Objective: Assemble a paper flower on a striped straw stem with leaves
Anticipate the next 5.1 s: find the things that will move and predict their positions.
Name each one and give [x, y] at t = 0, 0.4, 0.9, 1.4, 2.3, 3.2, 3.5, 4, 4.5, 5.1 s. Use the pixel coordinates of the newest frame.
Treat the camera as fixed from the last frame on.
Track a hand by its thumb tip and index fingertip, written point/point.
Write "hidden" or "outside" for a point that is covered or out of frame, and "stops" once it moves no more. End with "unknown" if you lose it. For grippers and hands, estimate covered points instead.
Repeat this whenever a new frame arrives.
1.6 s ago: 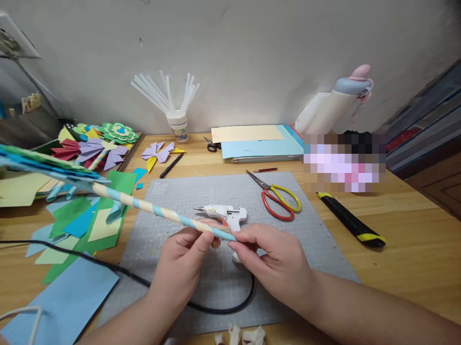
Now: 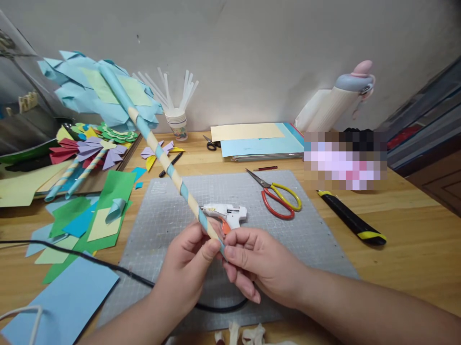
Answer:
blue-green paper flower on striped stem: [150, 139] [111, 192] [136, 204] [65, 230] [48, 224] [37, 235] [39, 235] [30, 255] [72, 217] [137, 203]
white hot glue gun: [229, 212] [229, 212] [229, 212] [227, 212] [255, 207] [252, 211] [253, 212] [244, 216] [237, 210] [237, 210]
left hand: [221, 237]/[225, 247] [194, 215]/[201, 208] [186, 206]/[190, 208] [126, 205]/[139, 205] [132, 201]/[140, 206] [130, 203]/[136, 207] [131, 204]/[135, 206] [139, 212]/[138, 213] [146, 210]/[155, 214] [190, 214]/[190, 211]
right hand: [222, 247]/[226, 256] [225, 239]/[224, 239] [236, 236]/[223, 231] [229, 235]/[242, 236] [235, 232]/[234, 219] [231, 233]/[241, 236] [232, 231]/[240, 233] [230, 232]/[227, 219] [246, 213]/[258, 243] [230, 233]/[237, 226]

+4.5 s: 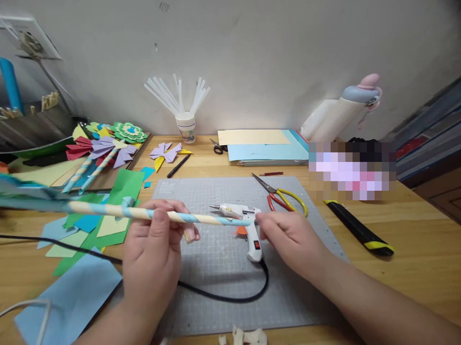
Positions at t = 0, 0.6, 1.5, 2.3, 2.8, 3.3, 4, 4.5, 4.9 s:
blue-green paper flower on striped stem: [101, 209] [154, 200] [163, 202] [153, 196] [148, 197] [140, 197] [130, 200] [146, 199] [138, 202]
left hand: [164, 207]/[172, 211] [202, 213]/[202, 210] [204, 214]/[203, 212] [207, 221]/[203, 224] [212, 225]/[207, 226] [200, 220]/[197, 220] [190, 216]/[187, 215] [200, 216]/[195, 215] [203, 221]/[200, 220]
right hand: [256, 216]/[266, 246] [241, 234]/[246, 228] [251, 245]/[248, 240] [248, 255]/[251, 256] [249, 260]/[250, 255] [247, 248]/[247, 247] [269, 226]/[279, 240] [245, 244]/[237, 235] [243, 244]/[237, 237]

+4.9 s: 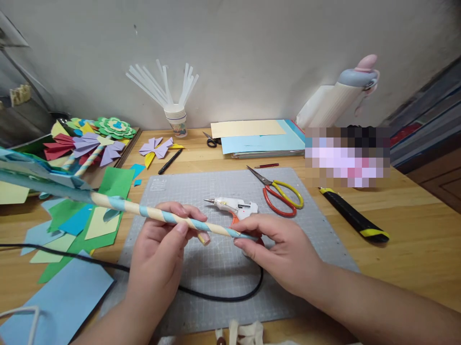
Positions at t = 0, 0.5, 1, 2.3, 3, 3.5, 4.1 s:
blue-green paper flower on striped stem: [115, 203] [116, 205] [105, 213] [94, 215] stops
left hand: [191, 220]/[188, 218] [196, 217]/[191, 216] [202, 218]/[193, 218] [200, 219]/[194, 217] [182, 204]/[174, 204] stops
right hand: [237, 241]/[230, 233] [242, 235]/[233, 230] [244, 231]/[237, 229] [245, 227]/[237, 230] [251, 211]/[239, 212] [254, 223]/[261, 234] [250, 218]/[256, 227]

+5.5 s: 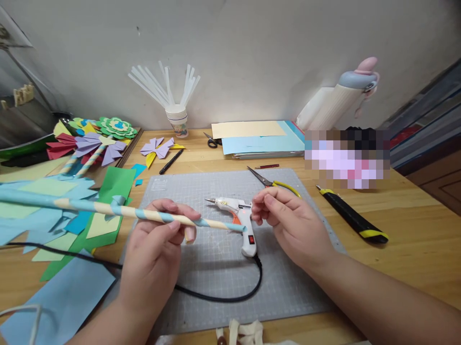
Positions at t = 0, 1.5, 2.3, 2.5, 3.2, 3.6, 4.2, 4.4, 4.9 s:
blue-green paper flower on striped stem: [102, 208] [107, 205] [108, 206] [104, 208] [105, 208] [149, 187] [183, 197] [182, 196] [185, 193]
left hand: [180, 219]/[176, 210] [184, 233]/[177, 235] [186, 230]/[177, 234] [189, 232]/[180, 235] [192, 226]/[182, 229] [199, 203]/[191, 208] [189, 200]/[189, 206] [189, 199]/[186, 202] [187, 198]/[177, 199]
right hand: [267, 195]/[258, 204] [229, 262]/[235, 258] [234, 253]/[231, 249] [234, 251]/[233, 255] [249, 249]/[248, 262] [256, 224]/[264, 246] [275, 195]/[274, 214] [258, 204]/[257, 212] [246, 220]/[248, 223]

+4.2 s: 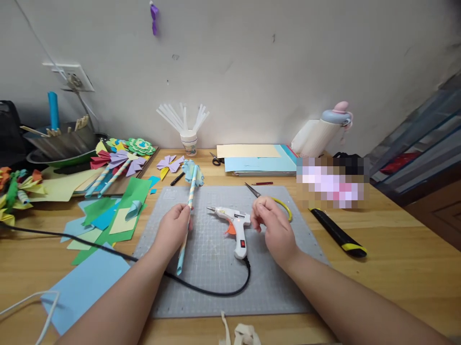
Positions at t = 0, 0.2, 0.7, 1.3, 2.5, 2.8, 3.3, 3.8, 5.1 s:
left hand: [195, 206]/[194, 212] [195, 206]/[192, 209] [193, 205]/[185, 206] [224, 275]/[229, 270] [212, 264]/[219, 271] [205, 271]/[213, 280] [164, 201]/[162, 211] [201, 239]/[205, 222] unknown
right hand: [260, 204]/[259, 218] [247, 210]/[246, 217] [237, 222]/[239, 225] [216, 266]/[222, 287] [221, 262]/[230, 283] [224, 263]/[236, 281] [245, 208]/[242, 217] [239, 246]/[234, 235] [223, 253]/[216, 253]

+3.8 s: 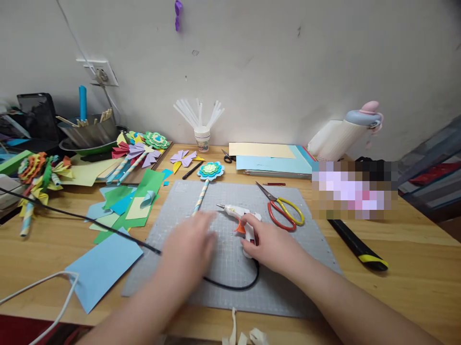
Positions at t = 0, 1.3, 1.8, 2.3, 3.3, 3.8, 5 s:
white hot glue gun: [244, 217] hidden [106, 213] stops
light blue paper sheet: [102, 266] [102, 266] [90, 270] [84, 272] stops
right hand: [246, 242]/[242, 231] [230, 246]/[224, 247] [250, 219]/[248, 222] [260, 201]/[259, 219] [239, 230]/[243, 245] [237, 225]/[236, 242] [232, 233]/[238, 251]

